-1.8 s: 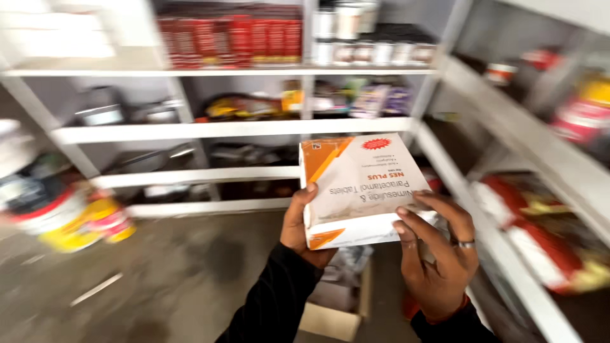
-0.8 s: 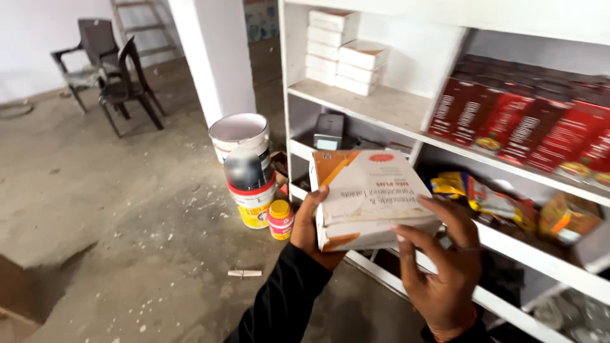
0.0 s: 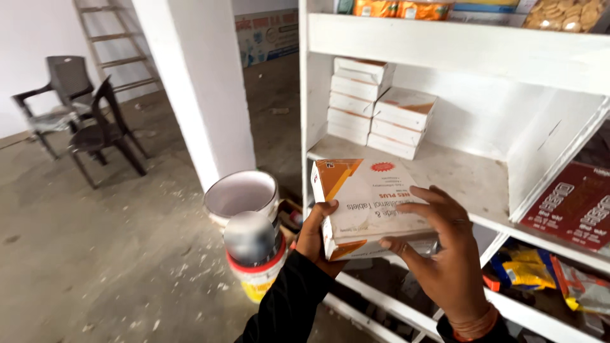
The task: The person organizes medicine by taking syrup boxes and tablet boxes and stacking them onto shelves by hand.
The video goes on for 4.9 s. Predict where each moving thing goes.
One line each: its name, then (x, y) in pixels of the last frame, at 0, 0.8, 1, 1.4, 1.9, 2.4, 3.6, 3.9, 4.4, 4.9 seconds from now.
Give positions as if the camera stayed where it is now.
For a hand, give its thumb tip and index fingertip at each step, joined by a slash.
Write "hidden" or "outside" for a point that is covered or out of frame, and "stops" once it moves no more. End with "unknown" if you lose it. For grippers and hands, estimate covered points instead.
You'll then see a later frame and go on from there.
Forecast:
white and orange Nes Plus tablet box: (372, 207) (411, 120) (403, 112) (396, 115) (385, 117) stops
left hand: (332, 206)/(356, 202) (367, 102)/(403, 118) (363, 100)/(395, 114) (351, 153)/(360, 162) (357, 170)/(364, 178) outside unknown
right hand: (383, 242)/(402, 209) (412, 130)/(421, 120) (406, 109)/(412, 101) (401, 110)/(411, 107) (429, 186)/(429, 187) outside unknown

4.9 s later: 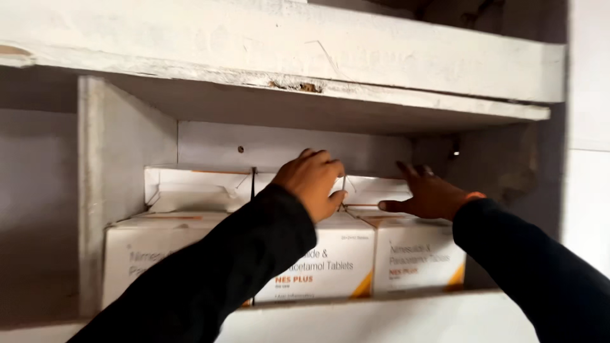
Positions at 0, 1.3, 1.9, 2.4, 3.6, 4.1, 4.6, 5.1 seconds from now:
white and orange Nes Plus tablet box: (379, 191) (472, 248) hidden hidden hidden hidden hidden hidden
left hand: (344, 190)/(336, 175) outside/(321, 323) unknown
right hand: (382, 204)/(400, 162) (466, 296)/(463, 238) unknown

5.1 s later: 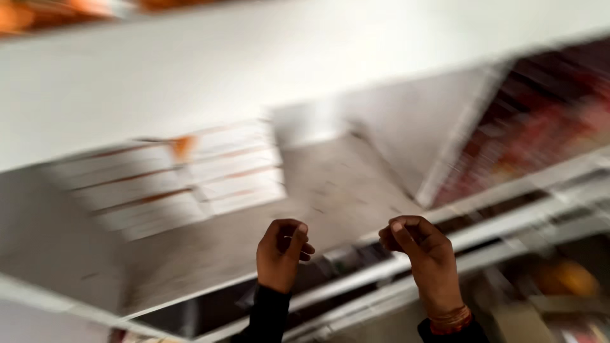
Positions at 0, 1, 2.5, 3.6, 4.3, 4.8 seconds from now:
left hand: (304, 228)/(303, 229) outside unknown

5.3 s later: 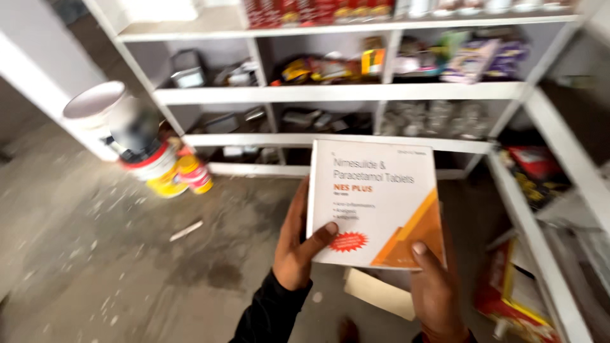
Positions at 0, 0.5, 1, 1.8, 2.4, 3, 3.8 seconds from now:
white and orange Nes Plus tablet box: (375, 203) (244, 115) (190, 65) (194, 8) outside outside hidden
left hand: (333, 226)/(313, 178) (218, 135)/(201, 116) (185, 95)/(153, 70) (188, 32)/(178, 22) (168, 15)/(164, 8) (199, 34)/(203, 34) (293, 190)/(300, 193)
right hand: (417, 242)/(425, 207) (277, 129)/(280, 116) (224, 79)/(232, 70) (204, 30)/(215, 17) (218, 25)/(235, 20) (228, 46)/(233, 53) (281, 257)/(300, 272)

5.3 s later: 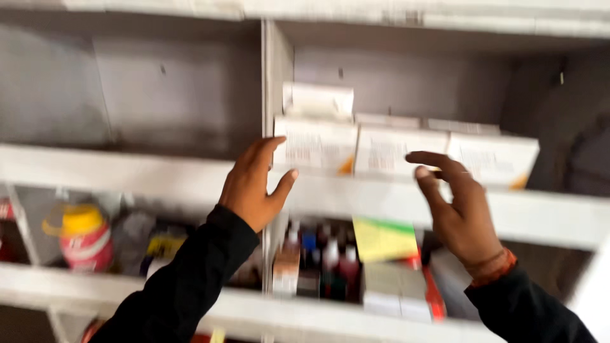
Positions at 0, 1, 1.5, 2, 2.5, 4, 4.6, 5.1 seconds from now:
white and orange Nes Plus tablet box: (318, 99) (331, 67) (346, 77) (319, 179) outside hidden hidden hidden
left hand: (294, 172)/(281, 138) (317, 116)/(316, 82) (309, 149)/(304, 117) (241, 206)/(272, 182) outside unknown
right hand: (423, 169)/(418, 156) (344, 84)/(346, 38) (373, 88)/(360, 58) (343, 228)/(349, 183) outside unknown

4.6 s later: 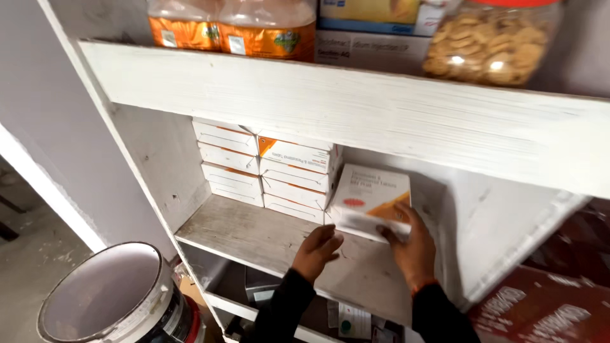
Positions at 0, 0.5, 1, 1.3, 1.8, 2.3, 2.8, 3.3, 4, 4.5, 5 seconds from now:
left hand: (339, 236)/(332, 226) (325, 249)/(331, 244) outside outside unknown
right hand: (379, 231)/(400, 208) (378, 242)/(424, 216) outside unknown

